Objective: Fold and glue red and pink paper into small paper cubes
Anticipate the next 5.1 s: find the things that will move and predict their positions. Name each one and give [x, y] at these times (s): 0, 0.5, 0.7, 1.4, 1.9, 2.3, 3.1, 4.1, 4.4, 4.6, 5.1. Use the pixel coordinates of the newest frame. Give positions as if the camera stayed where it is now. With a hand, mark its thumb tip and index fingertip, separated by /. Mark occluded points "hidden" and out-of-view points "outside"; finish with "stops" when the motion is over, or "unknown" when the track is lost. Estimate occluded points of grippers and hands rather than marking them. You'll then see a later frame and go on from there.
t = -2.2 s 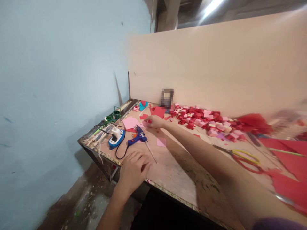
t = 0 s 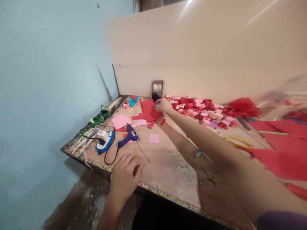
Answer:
small folded red paper: [133, 98] [134, 93] [134, 90] [246, 199] [242, 204] [233, 203] [221, 203] [227, 215] stops
left hand: [140, 162]/[142, 160] [142, 164]/[144, 160] [140, 162]/[143, 161] [230, 191]/[218, 181] [221, 208]/[240, 210] [233, 225]/[240, 219] [223, 210]/[215, 204] [218, 201]/[213, 203] [223, 205]/[214, 203] [224, 205]/[213, 202] [225, 206]/[216, 204]

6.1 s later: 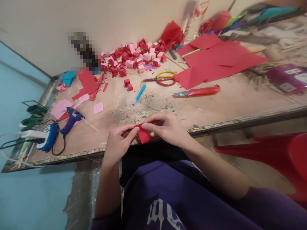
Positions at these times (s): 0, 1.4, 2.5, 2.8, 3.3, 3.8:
small folded red paper: [143, 134] [134, 130] [141, 132] [138, 127] stops
left hand: [140, 127]/[143, 127] [126, 121]/[125, 126] [137, 126]/[135, 128] [139, 128]/[134, 121] [138, 127]/[133, 119] [139, 130]/[134, 122]
right hand: [140, 126]/[142, 129] [140, 129]/[139, 136] [143, 127]/[139, 129] [143, 124]/[140, 127] [143, 125]/[137, 117] [143, 127]/[136, 118]

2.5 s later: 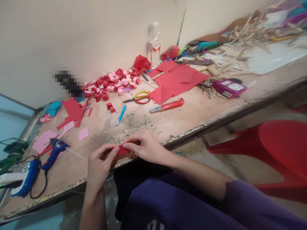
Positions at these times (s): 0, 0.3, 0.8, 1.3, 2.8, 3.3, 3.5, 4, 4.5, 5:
small folded red paper: [123, 151] [119, 146] [119, 144] [119, 145] [122, 150] [123, 151] [123, 151] [123, 148] [125, 153] [126, 144]
left hand: [118, 146]/[118, 148] [120, 148]/[116, 141] [119, 147]/[115, 139] [120, 149]/[116, 142] [117, 146]/[119, 147] [116, 146]/[120, 148] [117, 147]/[119, 148] [115, 146]/[118, 148] [120, 146]/[123, 149] [124, 156]/[115, 144]
right hand: [123, 145]/[120, 148] [123, 142]/[120, 146] [122, 144]/[117, 136] [122, 145]/[117, 138] [120, 141]/[121, 148] [121, 141]/[121, 147] [122, 141]/[121, 148] [123, 139]/[123, 146] [121, 145]/[121, 151] [124, 137]/[125, 141]

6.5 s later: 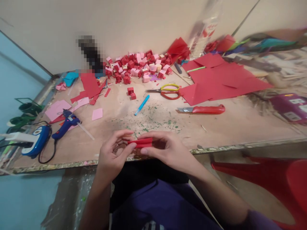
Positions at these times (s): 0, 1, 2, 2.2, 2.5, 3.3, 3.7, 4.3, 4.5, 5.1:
left hand: [134, 142]/[132, 133] [136, 142]/[139, 149] [143, 147]/[142, 148] [141, 144]/[140, 143] [139, 142]/[138, 141] [137, 143]/[137, 140] [138, 143]/[140, 143] [138, 144]/[139, 151] [140, 144]/[141, 149] [139, 142]/[140, 144]
right hand: [138, 152]/[135, 141] [140, 144]/[136, 144] [140, 146]/[140, 151] [140, 147]/[139, 153] [142, 144]/[134, 144] [140, 143]/[137, 144] [139, 144]/[136, 145] [140, 144]/[139, 148] stops

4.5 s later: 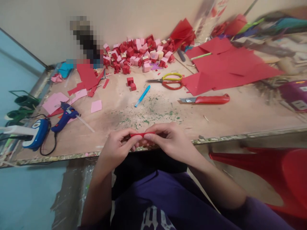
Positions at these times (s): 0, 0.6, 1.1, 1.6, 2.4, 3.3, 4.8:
left hand: [141, 135]/[142, 141] [140, 134]/[141, 135] [138, 135]/[143, 138] [141, 137]/[143, 137] [135, 131]/[137, 132] [138, 137]/[144, 136] [137, 135]/[140, 135]
right hand: [142, 135]/[140, 140] [142, 135]/[139, 139] [143, 133]/[140, 138] [143, 135]/[139, 141] [140, 138]/[138, 146] [145, 133]/[141, 138] [141, 137]/[141, 139]

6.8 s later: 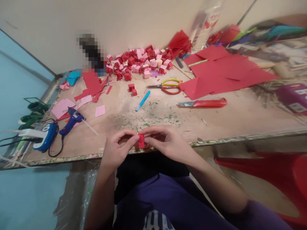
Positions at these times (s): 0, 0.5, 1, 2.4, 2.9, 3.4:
left hand: [139, 136]/[139, 138] [144, 141]/[141, 142] [144, 139]/[142, 137] [141, 139]/[138, 141] [141, 138]/[140, 140] [137, 134]/[135, 137]
right hand: [143, 139]/[136, 136] [142, 139]/[138, 140] [142, 138]/[139, 142] [140, 143]/[134, 144] [140, 141]/[135, 144] [143, 141]/[138, 141]

